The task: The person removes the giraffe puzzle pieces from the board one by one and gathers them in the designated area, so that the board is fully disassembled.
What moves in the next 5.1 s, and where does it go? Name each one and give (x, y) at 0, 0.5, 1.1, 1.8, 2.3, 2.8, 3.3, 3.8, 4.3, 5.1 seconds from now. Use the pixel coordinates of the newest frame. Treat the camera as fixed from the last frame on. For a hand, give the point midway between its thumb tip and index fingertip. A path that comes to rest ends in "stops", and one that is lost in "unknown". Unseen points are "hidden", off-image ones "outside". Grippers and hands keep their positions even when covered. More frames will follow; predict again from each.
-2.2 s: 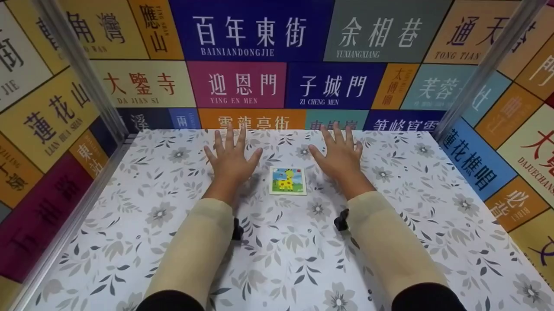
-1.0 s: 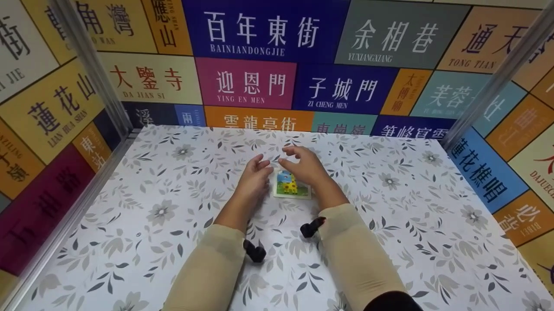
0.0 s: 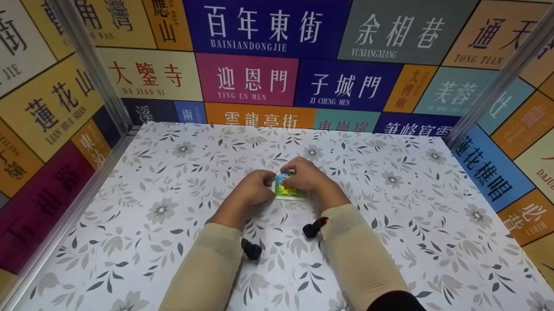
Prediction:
light blue sky puzzle piece: (281, 177) (281, 177) (282, 177) (282, 176) (282, 176) (284, 172) (313, 166) (319, 171) (318, 172) hidden
right hand: (287, 173) (287, 175) (287, 173) (287, 172) (288, 170) (290, 165) (320, 158) (327, 164) (326, 166) (296, 163)

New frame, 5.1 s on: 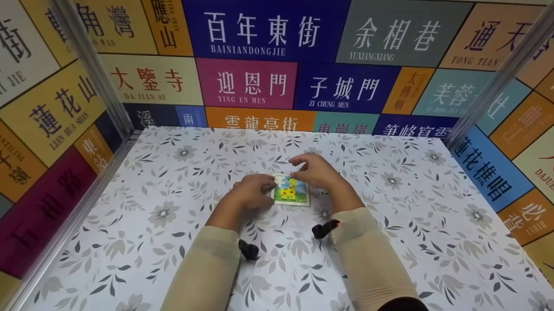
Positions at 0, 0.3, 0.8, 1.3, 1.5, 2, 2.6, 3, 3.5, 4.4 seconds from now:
giraffe head puzzle piece: (291, 181) hidden hidden hidden hidden (288, 179) (291, 177) (305, 168) (326, 168) (330, 173)
right hand: (296, 165) (294, 168) (291, 179) (290, 181) (291, 178) (293, 176) (295, 173) (309, 164) (333, 163) (340, 167)

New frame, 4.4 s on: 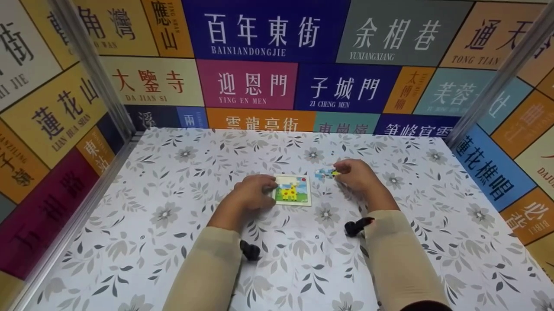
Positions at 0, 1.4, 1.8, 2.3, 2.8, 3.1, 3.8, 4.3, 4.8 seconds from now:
blue puzzle piece with red dot: (302, 181) (302, 181) (302, 181) (302, 181) (302, 181) (300, 178) (301, 179) (319, 165) (345, 167)
right hand: (341, 167) (305, 168) (304, 175) (304, 182) (303, 183) (303, 178) (307, 176) (325, 158) (353, 162)

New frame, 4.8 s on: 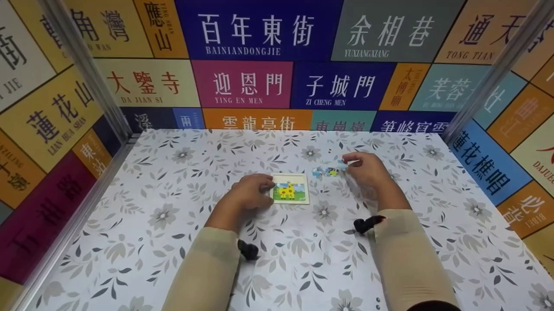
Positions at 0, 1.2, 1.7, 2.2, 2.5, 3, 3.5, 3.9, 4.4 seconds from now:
right hand: (350, 160) (352, 167) (345, 161) (312, 164) (292, 168) (284, 178) (284, 184) stops

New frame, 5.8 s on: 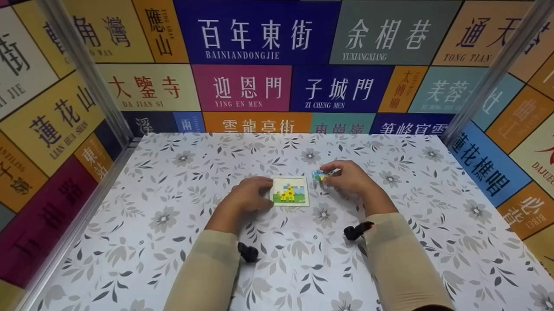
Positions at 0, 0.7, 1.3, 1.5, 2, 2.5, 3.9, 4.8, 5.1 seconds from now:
yellow giraffe body puzzle piece: (289, 190) (289, 190) (289, 190) (289, 190) (289, 190) (289, 190) (292, 184) (331, 181) (331, 185)
right hand: (327, 172) (326, 179) (314, 175) (307, 176) (295, 177) (293, 186) (300, 178) (341, 175) (340, 178)

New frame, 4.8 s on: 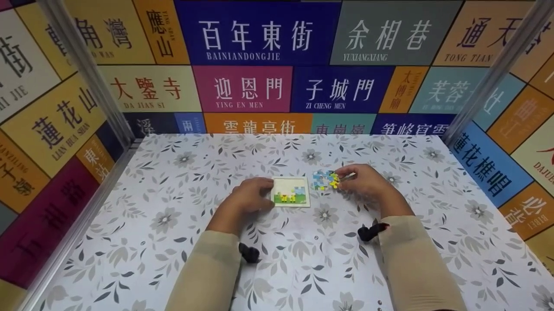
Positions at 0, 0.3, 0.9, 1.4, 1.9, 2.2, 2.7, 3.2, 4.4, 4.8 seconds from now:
blue and green puzzle piece: (299, 191) (299, 191) (299, 191) (299, 191) (300, 191) (300, 190) (298, 190) (299, 187) (346, 183) (347, 184)
right hand: (342, 175) (341, 178) (333, 174) (304, 180) (303, 188) (303, 188) (303, 186) (305, 179) (357, 170) (356, 172)

